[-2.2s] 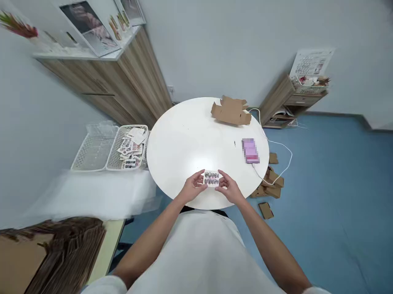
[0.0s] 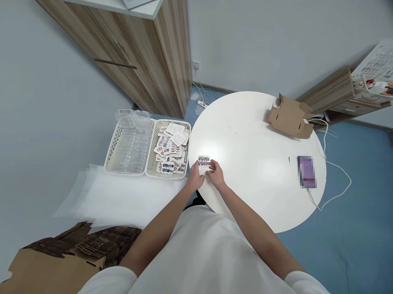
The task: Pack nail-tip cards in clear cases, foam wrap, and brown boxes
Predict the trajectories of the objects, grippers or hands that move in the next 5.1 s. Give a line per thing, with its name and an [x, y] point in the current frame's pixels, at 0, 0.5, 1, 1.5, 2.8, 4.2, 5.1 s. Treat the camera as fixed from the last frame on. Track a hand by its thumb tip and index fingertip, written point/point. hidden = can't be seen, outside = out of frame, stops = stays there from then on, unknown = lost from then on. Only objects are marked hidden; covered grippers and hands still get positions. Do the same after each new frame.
clear plastic hinged case: hidden hidden hidden hidden [124, 166] [121, 163] [273, 208]
left hand: [202, 176]/[199, 161] [201, 173]/[198, 158] [198, 186]/[195, 172] [165, 200]/[161, 190] [112, 168]/[114, 160] [118, 163]/[115, 159] [269, 217]/[263, 206]
right hand: [208, 173]/[211, 160] [207, 171]/[210, 158] [214, 177]/[215, 167] [183, 191]/[180, 187] [129, 168]/[128, 164] [128, 162]/[123, 156] [294, 209]/[283, 203]

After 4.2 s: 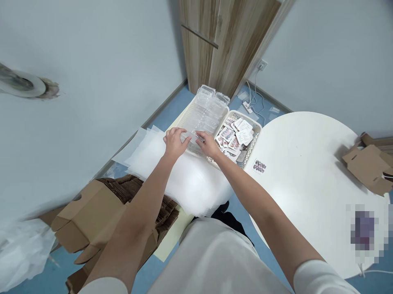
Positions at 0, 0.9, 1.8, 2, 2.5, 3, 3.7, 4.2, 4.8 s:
clear plastic hinged case: [191, 138] [345, 257] [352, 264] [342, 259] [346, 264] [359, 266] [364, 267] [352, 254] [342, 246]
left hand: [190, 138]/[186, 132] [341, 266]/[331, 250] [347, 269]/[340, 254] [339, 260]/[328, 252] [346, 267]/[334, 257] [354, 282]/[353, 247] [362, 283]/[358, 250] [355, 282]/[347, 244] [337, 268]/[331, 235]
right hand: [197, 141]/[194, 133] [378, 274]/[358, 258] [364, 279]/[355, 267] [357, 277]/[346, 259] [346, 285]/[355, 270] [365, 287]/[367, 266] [378, 284]/[374, 262] [374, 247]/[350, 242] [361, 261]/[346, 247]

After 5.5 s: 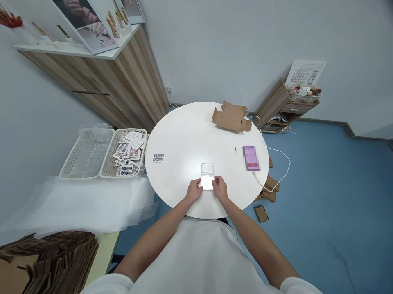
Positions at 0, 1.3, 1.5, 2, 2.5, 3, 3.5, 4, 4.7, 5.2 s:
nail-tip card: [158, 158] [158, 158] [158, 158] [158, 158] [160, 159] [160, 160] [179, 169] [208, 184] [208, 181] [207, 180]
left hand: [202, 188]/[201, 180] [197, 196]/[197, 184] [179, 188]/[180, 180] [151, 163]/[153, 155] [154, 163]/[156, 157] [153, 164]/[158, 157] [174, 177]/[176, 164] [203, 191]/[205, 178] [202, 189]/[205, 177] [203, 190]/[202, 175]
right hand: [214, 182]/[214, 179] [215, 191]/[219, 180] [207, 186]/[212, 174] [165, 169]/[170, 155] [163, 165]/[165, 155] [164, 167]/[166, 155] [183, 177]/[185, 163] [211, 191]/[212, 178] [211, 189]/[211, 176] [211, 189]/[213, 174]

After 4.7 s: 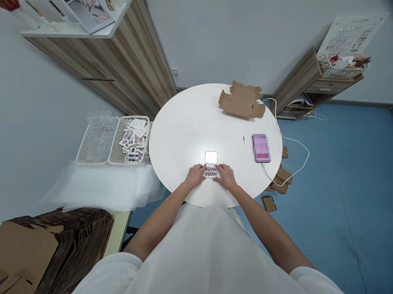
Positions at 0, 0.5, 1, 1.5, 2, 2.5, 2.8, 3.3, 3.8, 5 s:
nail-tip card: [211, 171] [210, 170] [211, 171] [214, 176] [221, 184] [221, 182] [224, 182] [220, 176] [218, 177] [163, 159]
clear plastic hinged case: [211, 165] [211, 165] [211, 165] [215, 170] [221, 177] [221, 182] [224, 181] [220, 176] [218, 177] [163, 159]
left hand: [205, 178]/[208, 166] [205, 180]/[204, 165] [204, 177]/[207, 172] [209, 177]/[208, 173] [212, 186]/[212, 178] [210, 182]/[212, 174] [215, 183]/[214, 173] [213, 182]/[209, 170] [212, 183]/[211, 181] [157, 164]/[159, 159]
right hand: [214, 179]/[215, 166] [214, 179]/[216, 164] [219, 175]/[216, 167] [223, 178]/[223, 170] [230, 173]/[226, 166] [232, 177]/[226, 172] [233, 177]/[227, 171] [228, 180]/[227, 173] [225, 181]/[226, 173] [168, 165]/[172, 158]

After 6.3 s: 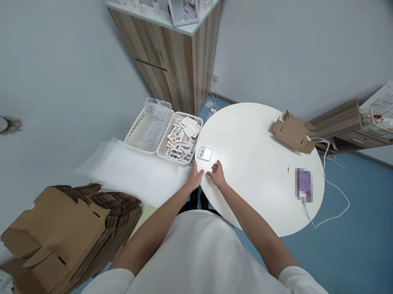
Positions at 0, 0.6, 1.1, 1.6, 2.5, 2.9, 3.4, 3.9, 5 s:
white foam wrap sheet: hidden [144, 170] [144, 170] [143, 170] [181, 165] [234, 175] [249, 179] stops
left hand: [202, 170]/[195, 161] [164, 187]/[153, 184] [149, 185]/[146, 185] [150, 185]/[148, 184] [183, 184]/[171, 180] [219, 189]/[215, 175] [230, 195]/[232, 187] [234, 200]/[237, 192] [203, 166]/[198, 154]
right hand: [208, 172]/[217, 159] [183, 183]/[181, 176] [160, 181]/[161, 168] [158, 174]/[158, 175] [206, 173]/[203, 170] [257, 193]/[255, 187] [263, 208]/[260, 200] [258, 208]/[254, 201] [217, 172]/[217, 161]

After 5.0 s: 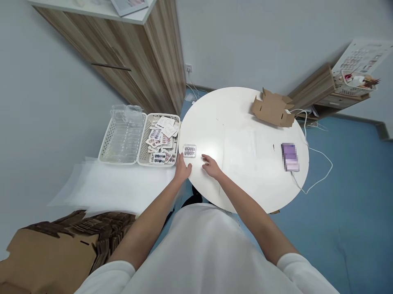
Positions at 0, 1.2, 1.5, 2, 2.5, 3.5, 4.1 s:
nail-tip card: [190, 150] [239, 175] [244, 180] [242, 184] [242, 184] [242, 184] [240, 192]
clear plastic hinged case: [190, 150] [239, 175] [244, 180] [242, 184] [242, 184] [242, 184] [240, 192]
left hand: [189, 164]/[183, 153] [231, 190]/[233, 175] [235, 194]/[236, 180] [236, 198]/[236, 187] [231, 203]/[230, 196] [226, 185]/[229, 181] [233, 198]/[235, 192]
right hand: [205, 166]/[202, 155] [246, 187]/[241, 181] [249, 192]/[245, 185] [250, 197]/[246, 190] [246, 198]/[243, 199] [248, 191]/[245, 187] [240, 200]/[240, 193]

